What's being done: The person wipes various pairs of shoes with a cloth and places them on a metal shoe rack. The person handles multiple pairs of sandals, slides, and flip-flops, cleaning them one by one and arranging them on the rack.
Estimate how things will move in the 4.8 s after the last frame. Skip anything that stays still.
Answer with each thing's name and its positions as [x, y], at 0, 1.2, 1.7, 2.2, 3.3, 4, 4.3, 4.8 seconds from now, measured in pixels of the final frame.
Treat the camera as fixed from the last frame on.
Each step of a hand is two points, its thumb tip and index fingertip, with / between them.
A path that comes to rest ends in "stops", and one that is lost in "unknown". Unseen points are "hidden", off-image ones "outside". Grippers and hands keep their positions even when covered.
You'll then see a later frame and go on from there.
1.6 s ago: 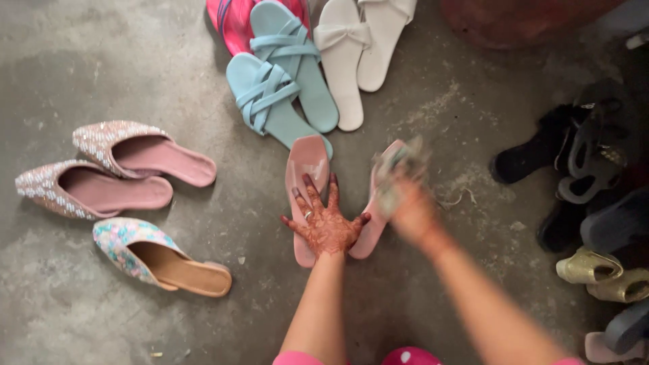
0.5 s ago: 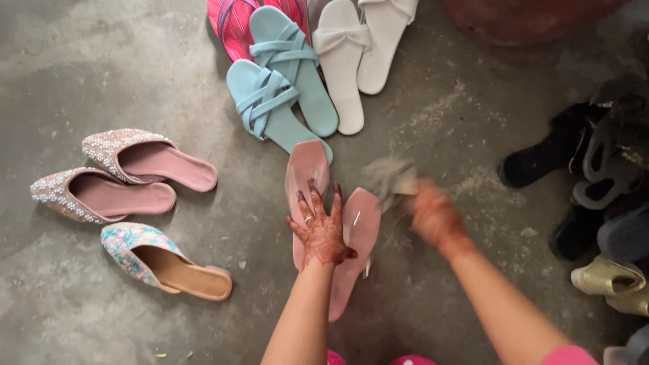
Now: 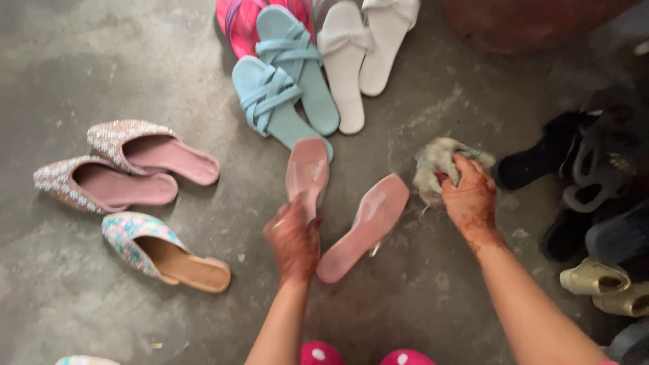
crumpled beige cloth: [443, 166] outside outside outside outside outside outside outside
pink heeled sandal with clear strap: [307, 193] outside outside hidden outside [632, 13] outside outside
left hand: [321, 222]/[304, 193] outside unknown

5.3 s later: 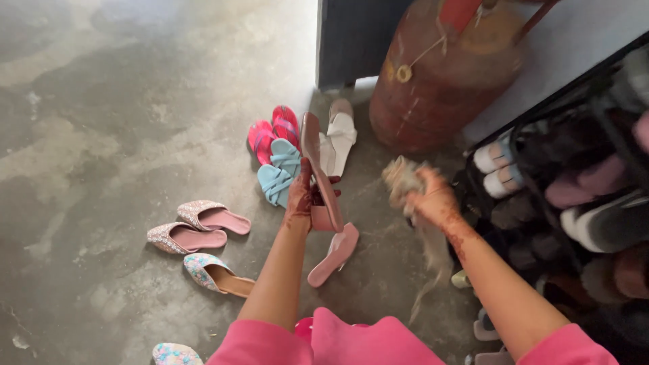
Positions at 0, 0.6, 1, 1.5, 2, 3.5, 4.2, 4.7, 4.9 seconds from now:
crumpled beige cloth: [409, 190] [385, 174] stops
pink heeled sandal with clear strap: [320, 175] [303, 237] [313, 207] [410, 137] [597, 143] outside outside outside outside
pink heeled sandal with clear strap: [334, 254] [333, 252] [349, 196] [491, 132] outside outside outside outside outside
left hand: [301, 162]/[323, 169] [288, 228]/[310, 234] [291, 197]/[324, 207] [392, 107]/[428, 131] [608, 81]/[619, 98] outside outside outside outside
right hand: [402, 200]/[412, 174] [327, 269]/[343, 273] [358, 210]/[353, 210] [493, 152]/[472, 149] outside outside outside outside outside

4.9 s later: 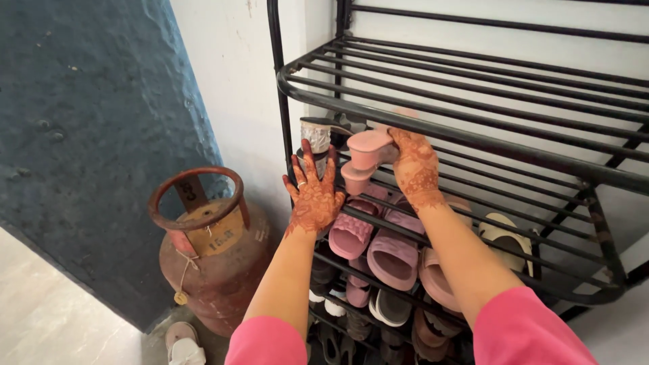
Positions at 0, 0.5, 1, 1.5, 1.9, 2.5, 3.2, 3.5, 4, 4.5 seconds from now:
pink heeled sandal with clear strap: [377, 145] [366, 152] [364, 171] hidden hidden hidden hidden hidden hidden hidden
grey toe-ring sandal with gold trim: [302, 340] [302, 340] [302, 340] [302, 340] [302, 340] [302, 340] [302, 340] [302, 340] [302, 340] outside
grey toe-ring sandal with gold trim: [320, 349] [320, 349] [320, 349] [320, 349] [320, 349] [320, 349] [320, 349] [320, 349] [320, 349] outside
black slide sandal: [306, 358] [306, 358] [306, 358] [306, 358] [306, 358] [306, 358] [306, 358] [306, 358] [306, 358] outside
left hand: [341, 197]/[331, 147] [344, 198]/[327, 150] [308, 240]/[274, 220] outside outside outside outside outside outside outside

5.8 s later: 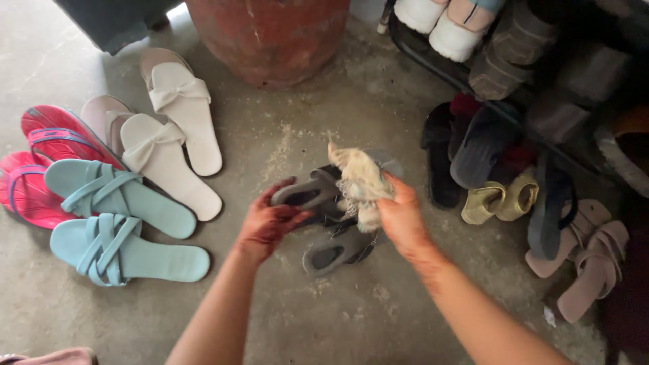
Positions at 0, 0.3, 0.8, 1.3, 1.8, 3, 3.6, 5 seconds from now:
crumpled beige cloth: [361, 182] [384, 147] [426, 161] [364, 216] [364, 274] [454, 191] [488, 232] outside
grey toe-ring sandal with gold trim: [330, 186] [358, 184] [367, 191] [417, 181] [390, 184] [350, 216] [313, 233] [353, 266]
left hand: [304, 213]/[300, 188] [310, 204]/[302, 169] [311, 182]/[297, 169] [308, 172]/[345, 161] [298, 169]/[311, 157] [275, 178]/[296, 190] [279, 198]/[263, 195] [310, 229]/[309, 195]
right hand: [385, 196]/[379, 170] [411, 178]/[402, 152] [424, 196]/[434, 165] [350, 256]/[348, 206] [366, 267]/[363, 209] [521, 200]/[543, 159] [487, 234]/[508, 181] outside

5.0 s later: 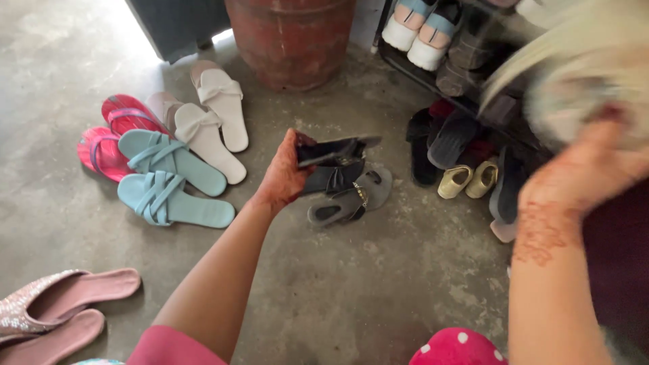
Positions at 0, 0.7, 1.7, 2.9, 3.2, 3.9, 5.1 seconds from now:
crumpled beige cloth: [583, 71] [429, 193] [510, 116] [545, 97] [354, 227] [374, 222] [374, 222]
grey toe-ring sandal with gold trim: [338, 150] [301, 184] [284, 188] [284, 188] [284, 188] [284, 188] [339, 133]
grey toe-ring sandal with gold trim: [352, 199] [352, 199] [345, 168] [370, 140] [379, 143] [346, 169] [363, 115]
left hand: [314, 172]/[314, 144] [274, 186]/[273, 200] [332, 218]/[333, 198] [339, 195]/[348, 155] [350, 186]/[350, 149] [329, 215]/[340, 185] [339, 142]/[332, 148]
right hand: [568, 118]/[608, 110] [462, 198]/[482, 189] [526, 126]/[566, 110] [511, 136]/[532, 127] [370, 229]/[359, 218] [375, 205]/[371, 207] [384, 173]/[379, 164]

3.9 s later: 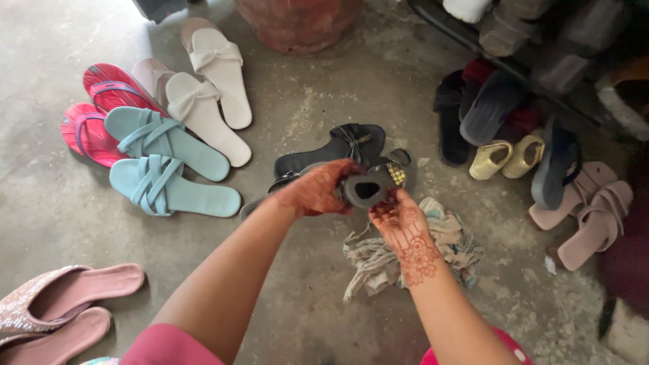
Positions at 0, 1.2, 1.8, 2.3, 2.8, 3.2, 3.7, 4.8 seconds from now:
grey toe-ring sandal with gold trim: [276, 195] [357, 113] outside hidden hidden hidden hidden hidden
grey toe-ring sandal with gold trim: [377, 180] [392, 137] outside hidden hidden hidden hidden hidden
left hand: [343, 208]/[358, 172] [357, 117]/[348, 122] outside unknown
right hand: [394, 187]/[390, 190] [413, 159]/[407, 148] outside unknown

